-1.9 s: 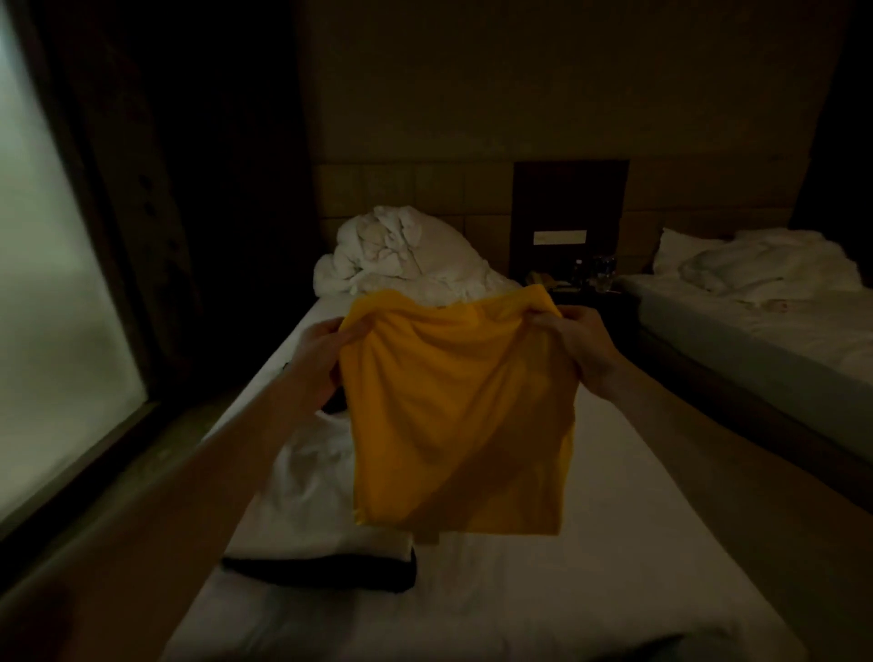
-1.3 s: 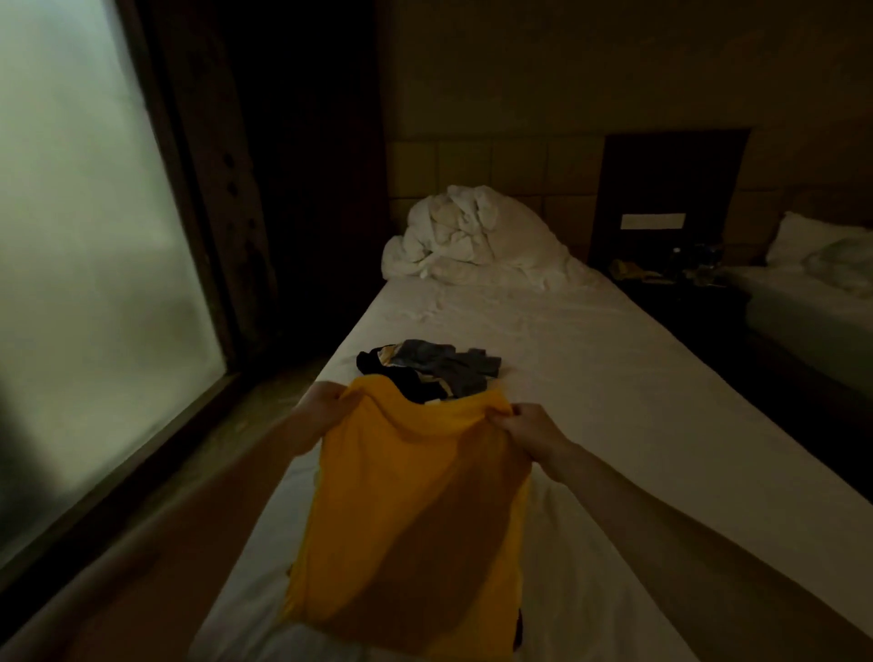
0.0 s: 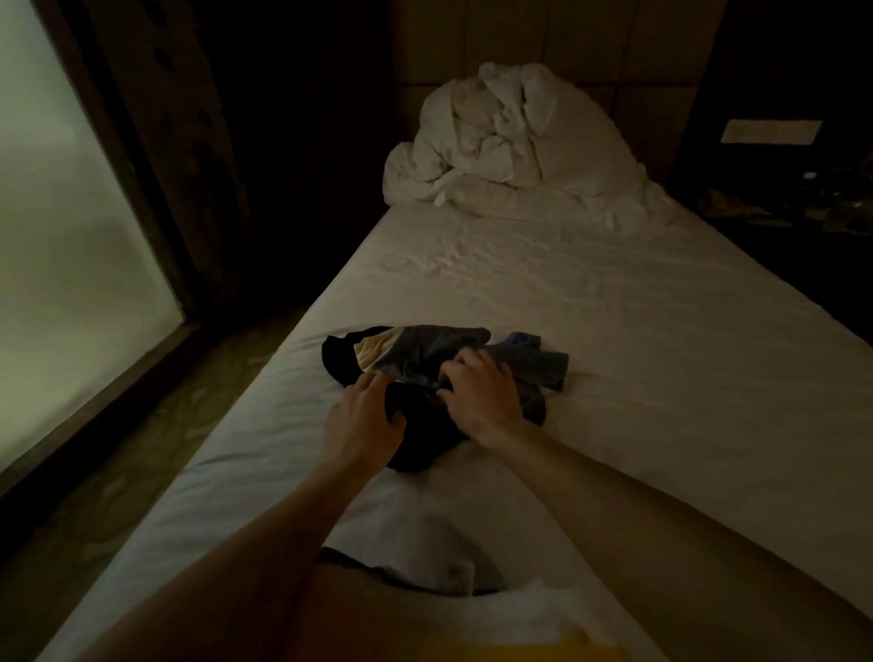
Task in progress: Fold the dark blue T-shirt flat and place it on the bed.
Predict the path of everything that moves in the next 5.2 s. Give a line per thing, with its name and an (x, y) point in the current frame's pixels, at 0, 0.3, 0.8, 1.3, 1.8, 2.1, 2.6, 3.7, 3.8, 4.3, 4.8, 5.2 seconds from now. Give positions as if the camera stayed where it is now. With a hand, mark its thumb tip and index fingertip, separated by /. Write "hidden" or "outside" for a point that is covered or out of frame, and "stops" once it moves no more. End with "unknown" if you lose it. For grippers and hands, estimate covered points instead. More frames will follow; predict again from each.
dark blue T-shirt: (457, 355) (473, 357) outside hidden hidden hidden hidden hidden hidden hidden hidden hidden
left hand: (399, 406)/(394, 375) (399, 400)/(387, 363) (761, 428)/(674, 329) unknown
right hand: (437, 385)/(441, 372) (471, 343)/(473, 358) outside unknown

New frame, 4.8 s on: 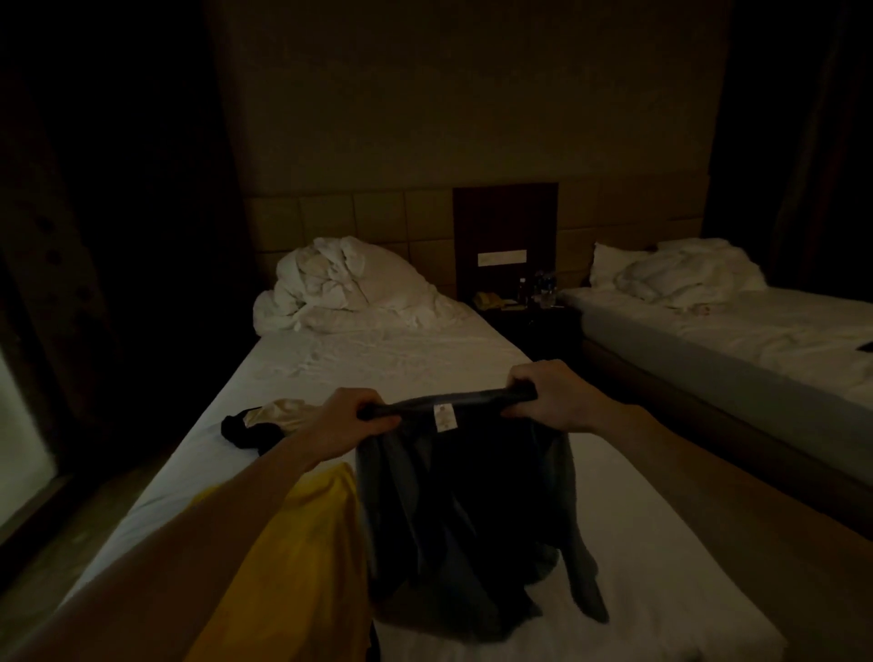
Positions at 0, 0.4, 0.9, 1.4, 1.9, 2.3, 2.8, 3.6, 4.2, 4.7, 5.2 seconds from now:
dark blue T-shirt: (471, 508) (462, 468) (479, 441) (460, 443) (451, 509) (453, 528) (456, 524) (474, 510) (459, 535) (473, 575) (471, 579)
left hand: (397, 420)/(384, 424) (354, 366)/(347, 370) (297, 125)/(240, 156) (366, 275)/(339, 290) (396, 404)/(385, 413) (394, 428)/(385, 433) (351, 457)/(346, 462) (406, 425)/(408, 433) (427, 503)/(414, 497) (410, 595)/(407, 564) outside/(416, 578)
right hand: (500, 412)/(510, 403) (541, 340)/(546, 341) (640, 144)/(643, 158) (512, 266)/(511, 264) (474, 400)/(476, 397) (473, 433)/(483, 424) (530, 454)/(539, 455) (541, 414)/(553, 415) (422, 440)/(437, 427) (529, 557)/(558, 552) (577, 628)/(561, 592)

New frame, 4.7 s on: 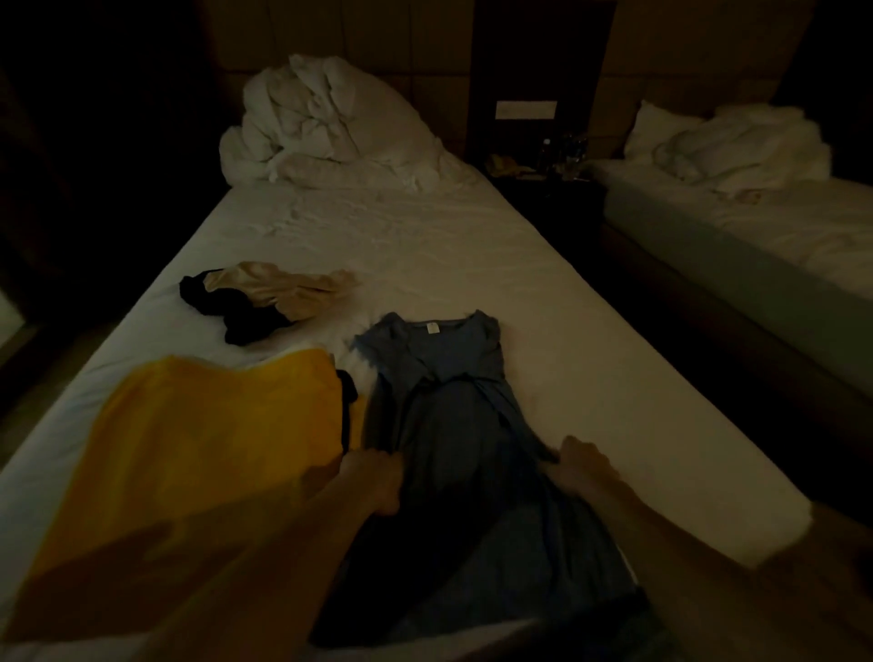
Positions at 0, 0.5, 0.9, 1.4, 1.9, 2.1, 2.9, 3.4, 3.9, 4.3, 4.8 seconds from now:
dark blue T-shirt: (464, 478) (462, 486) (459, 487) (455, 479) (445, 421) (448, 399) (440, 389) (450, 338) (444, 390) (241, 519) (196, 489)
left hand: (392, 497)/(390, 462) (419, 586)/(400, 485) (390, 618)/(417, 571) (391, 593)/(412, 569) (403, 436)/(405, 420) (383, 367)/(382, 358) (384, 325)/(381, 332) (384, 286)/(386, 281) (306, 292)/(315, 291) outside/(26, 346) (79, 357)/(67, 345)
right hand: (528, 465)/(559, 459) (578, 548)/(564, 509) (562, 612)/(527, 571) (573, 608)/(518, 557) (541, 427)/(538, 417) (524, 355)/(534, 339) (472, 325)/(482, 324) (513, 275)/(514, 272) (542, 268)/(537, 253) (355, 327)/(347, 319) (295, 343)/(294, 346)

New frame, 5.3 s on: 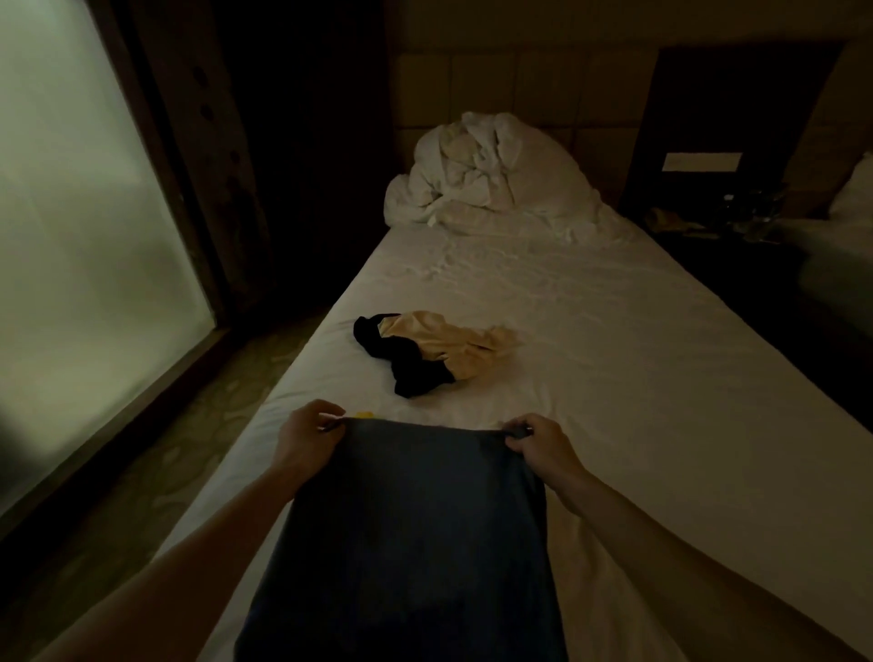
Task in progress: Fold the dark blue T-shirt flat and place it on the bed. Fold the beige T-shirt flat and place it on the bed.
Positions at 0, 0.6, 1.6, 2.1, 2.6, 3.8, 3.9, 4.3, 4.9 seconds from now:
dark blue T-shirt: (413, 546) outside stops
beige T-shirt: (450, 341) (450, 341) (444, 339) (447, 328) (548, 307) (840, 566) (851, 559) (822, 648) (828, 587)
left hand: (340, 429)/(343, 415) (435, 369)/(437, 353) (432, 375)/(426, 361) (428, 353)/(427, 350) (526, 303)/(525, 301) (551, 397)/(555, 409) (508, 409)/(522, 417) (644, 355)/(697, 372) (681, 525)/(628, 501)
right hand: (507, 439)/(504, 432) (501, 369)/(494, 351) (461, 340)/(459, 341) (468, 310)/(467, 315) (566, 213)/(546, 226) outside outside (867, 463)/(852, 366) outside

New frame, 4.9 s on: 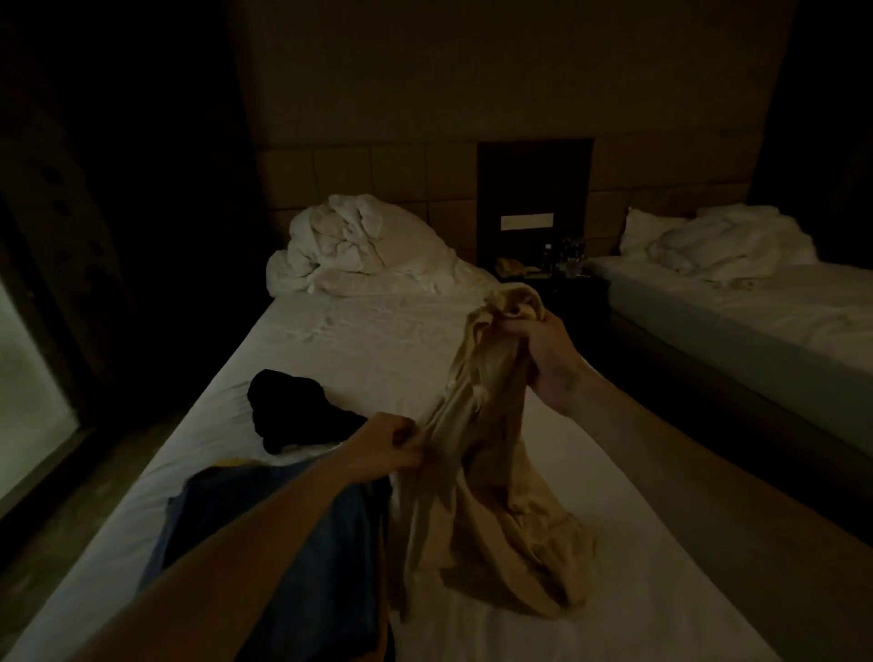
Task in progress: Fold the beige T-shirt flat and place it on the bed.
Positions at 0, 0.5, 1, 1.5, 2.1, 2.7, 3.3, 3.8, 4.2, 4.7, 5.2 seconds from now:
beige T-shirt: (484, 464) (464, 463) (503, 417) (523, 417) (468, 445) (466, 493) (479, 501) (484, 498) (485, 493) (501, 552) (497, 570)
left hand: (433, 461)/(408, 457) (379, 339)/(369, 350) (339, 297)/(353, 300) outside/(218, 49) (399, 312)/(386, 329) (418, 408)/(410, 410) (381, 439)/(374, 425) (413, 398)/(392, 403) (429, 406)/(432, 406) (456, 555)/(444, 538) (438, 654)/(418, 591)
right hand: (493, 321)/(486, 308) (518, 375)/(521, 365) (625, 242)/(610, 253) outside/(804, 31) (528, 292)/(531, 303) (495, 401)/(501, 400) (545, 437)/(549, 432) (545, 398)/(552, 398) (506, 384)/(512, 386) (524, 496)/(540, 493) (617, 642)/(620, 595)

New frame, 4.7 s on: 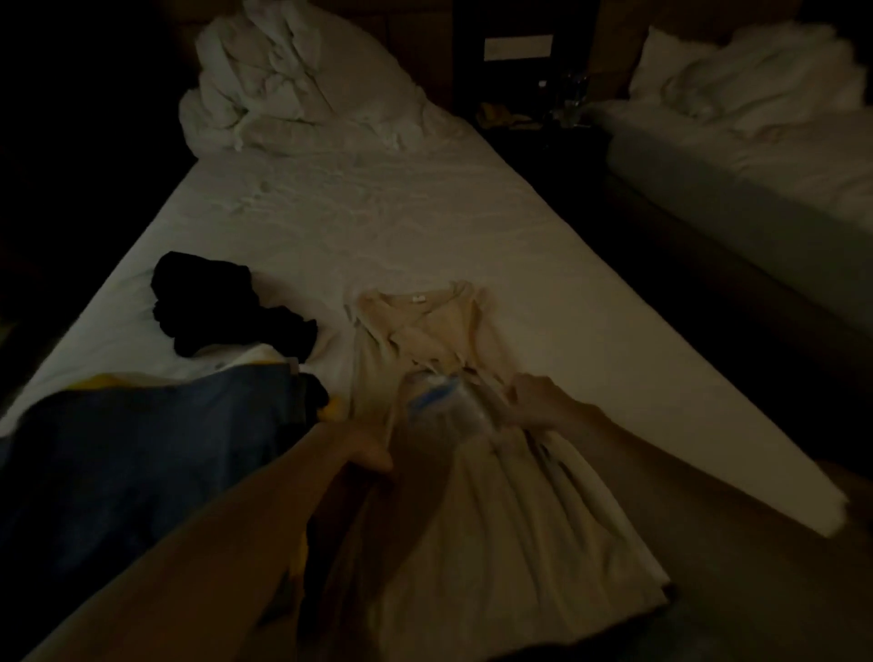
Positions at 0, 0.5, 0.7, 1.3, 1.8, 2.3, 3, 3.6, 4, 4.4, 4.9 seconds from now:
beige T-shirt: (457, 471) (448, 503) (444, 525) (438, 495) (434, 445) (422, 353) (431, 357) (415, 310) (353, 398) (111, 584) (136, 546)
left hand: (401, 480)/(391, 455) (373, 597)/(353, 525) (462, 627)/(410, 576) outside/(426, 606) (379, 504)/(387, 504) (360, 293)/(369, 295) (371, 298)/(372, 302) (313, 256)/(310, 247) (146, 268)/(131, 255) outside outside
right hand: (488, 408)/(508, 400) (584, 576)/(593, 521) (515, 638)/(514, 574) (583, 639)/(512, 593) (529, 491)/(532, 492) (478, 266)/(486, 295) (448, 273)/(455, 279) (483, 197)/(483, 198) (464, 203)/(458, 194) (219, 337)/(219, 338) (225, 365)/(236, 354)

